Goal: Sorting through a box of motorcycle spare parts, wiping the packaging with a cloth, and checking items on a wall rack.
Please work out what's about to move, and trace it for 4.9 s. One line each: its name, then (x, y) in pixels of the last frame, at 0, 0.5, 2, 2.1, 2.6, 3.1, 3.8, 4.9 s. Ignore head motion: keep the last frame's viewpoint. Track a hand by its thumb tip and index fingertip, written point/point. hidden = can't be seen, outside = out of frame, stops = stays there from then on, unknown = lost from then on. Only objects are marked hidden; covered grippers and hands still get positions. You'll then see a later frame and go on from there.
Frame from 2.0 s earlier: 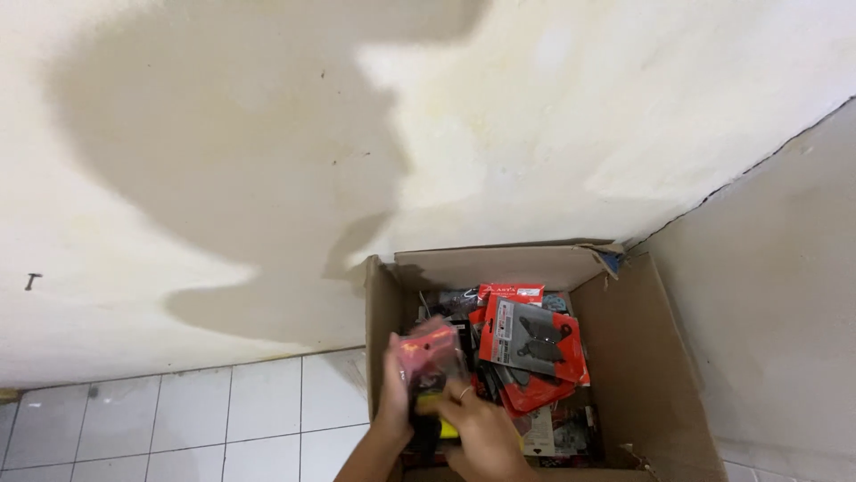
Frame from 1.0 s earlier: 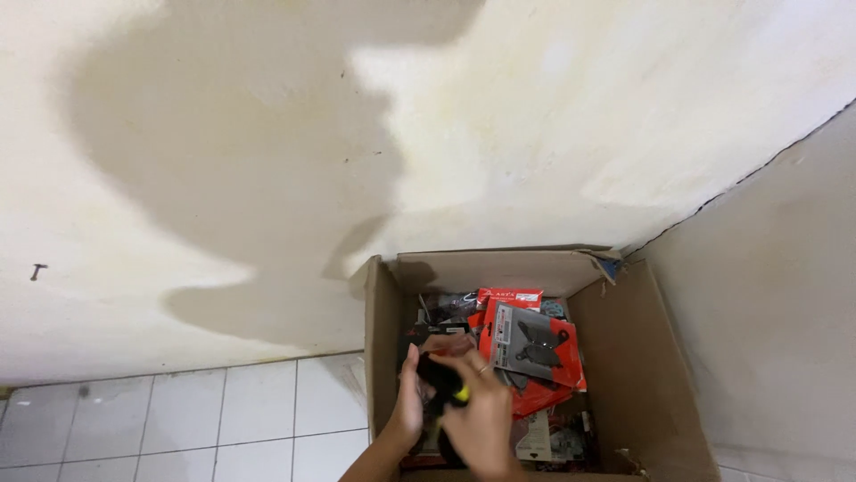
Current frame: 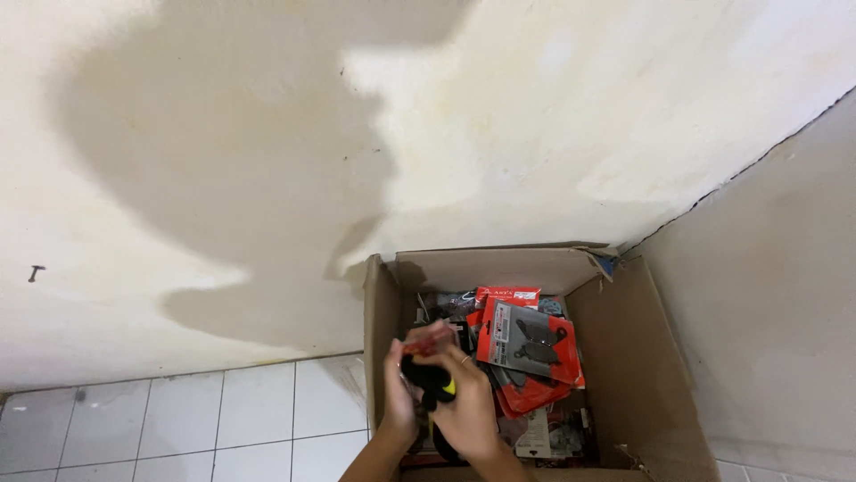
red and clear plastic blister pack: (428, 353) (436, 370) (419, 365) (411, 361) (414, 362) (430, 371) (422, 375) (451, 388)
yellow and black cloth: (431, 383) (460, 377) (463, 403) (448, 408) (451, 412) (460, 402) (448, 400) (475, 396)
left hand: (392, 341)/(435, 329) (409, 343)/(449, 338) (399, 346)/(421, 307) (385, 345)/(407, 305) (371, 337)/(409, 307) (410, 359)/(452, 322) (390, 351)/(452, 323) (439, 354)/(476, 339)
right hand: (427, 392)/(428, 358) (464, 390)/(458, 356) (462, 374)/(467, 352) (448, 389)/(451, 365) (464, 421)/(447, 377) (459, 386)/(461, 353) (452, 401)/(438, 356) (484, 403)/(470, 366)

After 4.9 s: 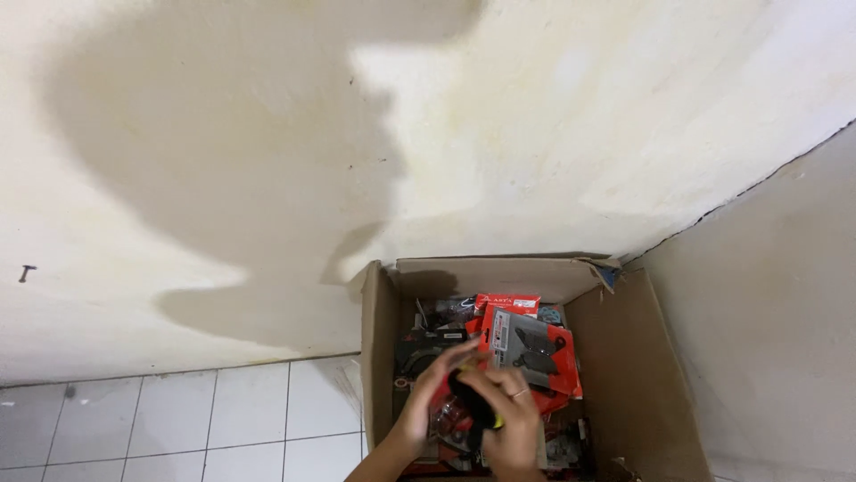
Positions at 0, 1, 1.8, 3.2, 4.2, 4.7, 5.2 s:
red and clear plastic blister pack: (449, 394) (420, 376) (415, 387) (429, 381) (425, 380) (431, 384) (456, 394)
yellow and black cloth: (473, 402) (439, 430) (443, 405) (469, 416) (454, 419) (430, 446) (415, 442)
left hand: (438, 359)/(476, 344) (383, 388)/(412, 323) (375, 377)/(423, 334) (385, 360)/(431, 338) (386, 347)/(433, 333) (428, 358)/(447, 359) (441, 358)/(457, 368)
right hand: (482, 408)/(470, 371) (439, 439)/(433, 395) (441, 398)/(433, 359) (481, 388)/(481, 371) (475, 428)/(451, 378) (448, 449)/(432, 399) (424, 450)/(407, 407)

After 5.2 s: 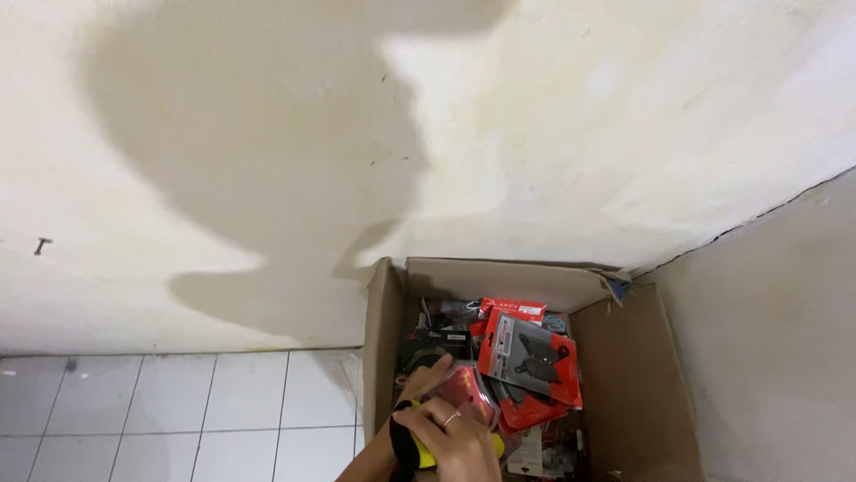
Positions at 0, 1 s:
yellow and black cloth: (417, 442) (468, 400)
left hand: (446, 362)/(461, 373) (442, 367)/(463, 348)
right hand: (426, 451)/(411, 406) (468, 405)/(471, 372)

